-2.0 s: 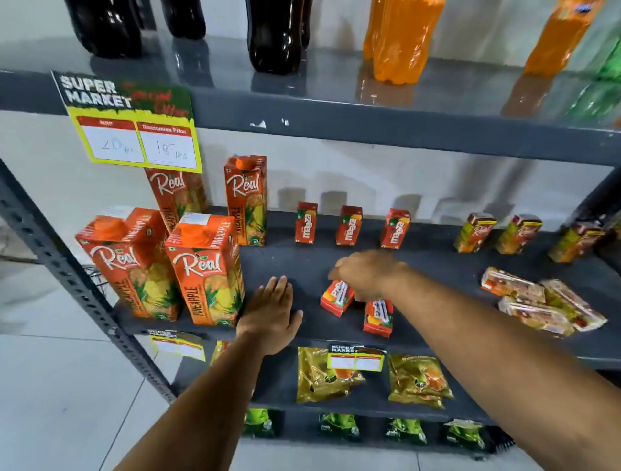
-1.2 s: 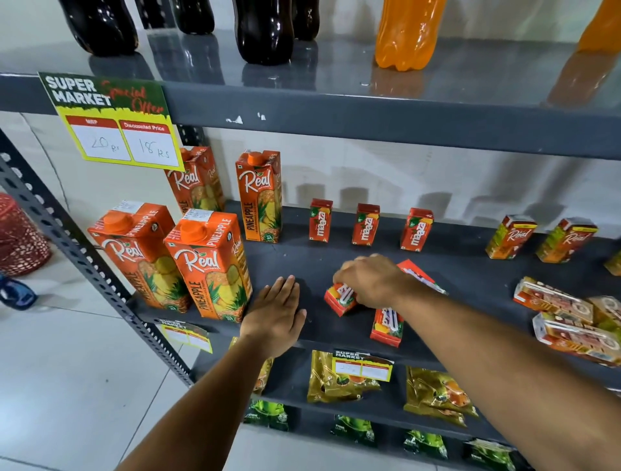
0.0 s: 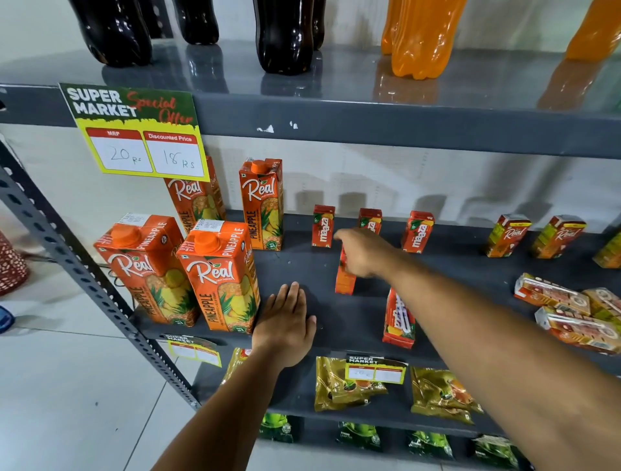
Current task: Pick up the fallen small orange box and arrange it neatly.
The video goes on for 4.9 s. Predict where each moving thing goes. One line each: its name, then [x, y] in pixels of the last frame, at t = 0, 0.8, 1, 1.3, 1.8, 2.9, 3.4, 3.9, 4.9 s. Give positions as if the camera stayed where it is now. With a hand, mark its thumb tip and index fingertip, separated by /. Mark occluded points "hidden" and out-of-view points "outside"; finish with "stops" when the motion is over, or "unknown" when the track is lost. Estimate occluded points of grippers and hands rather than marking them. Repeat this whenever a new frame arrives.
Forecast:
small orange Maaza box: [399, 319] [399, 319] [399, 319] [394, 290] [392, 271] [386, 274] stops
right hand: [348, 265]/[339, 242] [394, 261]/[364, 244] [416, 315]/[373, 308] [389, 298]/[393, 276] [365, 277]/[402, 273] [416, 254]/[400, 227] [432, 311]/[441, 287] [435, 270]/[425, 259] [417, 265]/[442, 258]

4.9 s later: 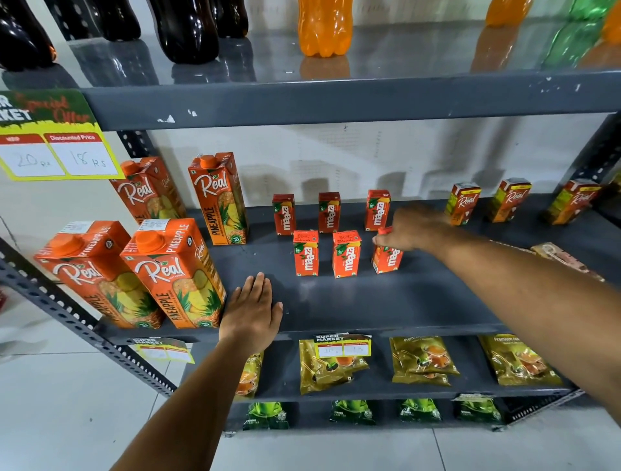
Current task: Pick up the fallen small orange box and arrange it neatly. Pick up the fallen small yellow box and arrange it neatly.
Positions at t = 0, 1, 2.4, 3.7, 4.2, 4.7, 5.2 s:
small yellow Real juice box: [509, 247] [526, 255] [498, 236] [492, 243] stops
small yellow Real juice box: [567, 260] [567, 260] [567, 260] [566, 265] [552, 239] [550, 236] [535, 247]
left hand: [277, 300]/[265, 275] [471, 301]/[448, 274] [476, 301]/[451, 273] [475, 301]/[450, 274] [485, 301]/[450, 275] stops
right hand: [372, 241]/[396, 232] [502, 253]/[508, 242] [494, 238]/[484, 220] [540, 262]/[552, 249] [538, 250]/[559, 228] [585, 227]/[566, 217] [570, 230]/[542, 225]

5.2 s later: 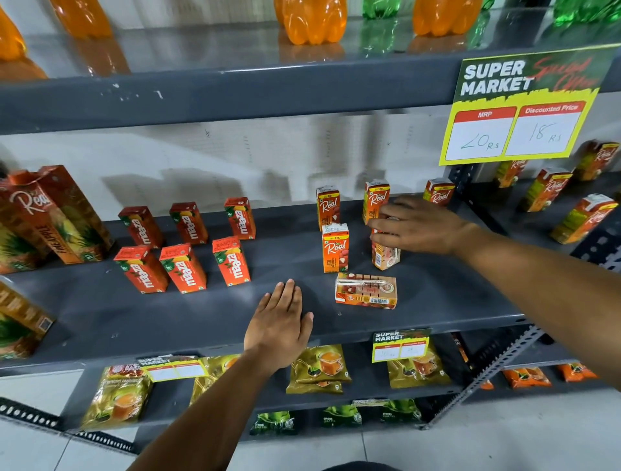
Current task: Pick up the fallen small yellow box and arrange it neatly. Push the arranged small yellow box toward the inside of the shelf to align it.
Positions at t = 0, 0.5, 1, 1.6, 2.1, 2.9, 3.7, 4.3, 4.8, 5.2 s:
small yellow Real juice box: [335, 248] [335, 248] [335, 248] [335, 248] [335, 248] [335, 248] [335, 248] [362, 249] stops
small yellow Real juice box: [366, 290] [366, 290] [366, 290] [424, 259] [440, 240] [436, 237] [435, 236] [414, 243] [409, 237] [413, 240]
left hand: [311, 312]/[298, 282] [310, 310]/[298, 283] [310, 309]/[298, 282] [310, 310]/[297, 282] [311, 312]/[298, 282] [310, 310]/[297, 282] [338, 288]/[302, 248] [383, 272]/[363, 251] [376, 273]/[362, 248] [379, 270]/[366, 244]
right hand: [411, 231]/[384, 228] [380, 244]/[391, 223] [359, 247]/[369, 222] [414, 273]/[433, 248] [422, 242]/[467, 230] [443, 238]/[426, 203] [447, 263]/[441, 231] [411, 268]/[406, 245] [403, 266]/[396, 238] [395, 271]/[399, 239]

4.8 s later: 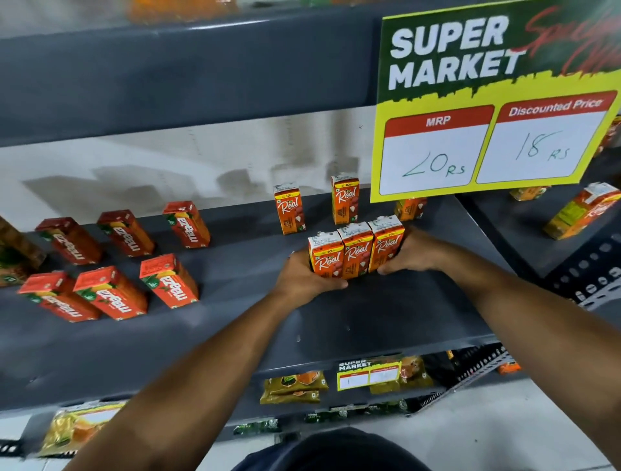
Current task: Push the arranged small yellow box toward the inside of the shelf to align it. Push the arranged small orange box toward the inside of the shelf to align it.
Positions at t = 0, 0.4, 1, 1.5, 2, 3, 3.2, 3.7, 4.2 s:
small orange Maaza box: [59, 297] [59, 297] [59, 297] [59, 297] [59, 297] [59, 297] [59, 297] [88, 292] [79, 307]
small orange Maaza box: [111, 293] [111, 293] [111, 293] [111, 293] [111, 293] [111, 293] [111, 293] [129, 288] [115, 307]
small orange Maaza box: [169, 281] [169, 281] [169, 281] [169, 281] [169, 281] [169, 281] [169, 281] [159, 281] [144, 301]
small yellow Real juice box: [327, 255] [329, 256] [344, 302] [347, 312] [345, 311] [358, 318] stops
small yellow Real juice box: [356, 250] [359, 253] [379, 302] [383, 311] [383, 309] [394, 317] stops
small yellow Real juice box: [385, 243] [389, 247] [416, 296] [420, 304] [420, 302] [434, 306] stops
left hand: [345, 288]/[331, 256] [349, 285]/[335, 253] [366, 339]/[352, 302] [375, 349]/[357, 313] [374, 352]/[356, 314] [48, 366]/outside [70, 333]/[33, 290] [105, 321]/[100, 285] [102, 342]/[102, 301]
right hand: [378, 277]/[372, 243] [368, 285]/[375, 244] [395, 337]/[394, 297] [398, 346]/[396, 311] [398, 348]/[397, 301] [208, 367]/[206, 316] [183, 316]/[206, 245] [136, 318]/[170, 291] [113, 347]/[145, 309]

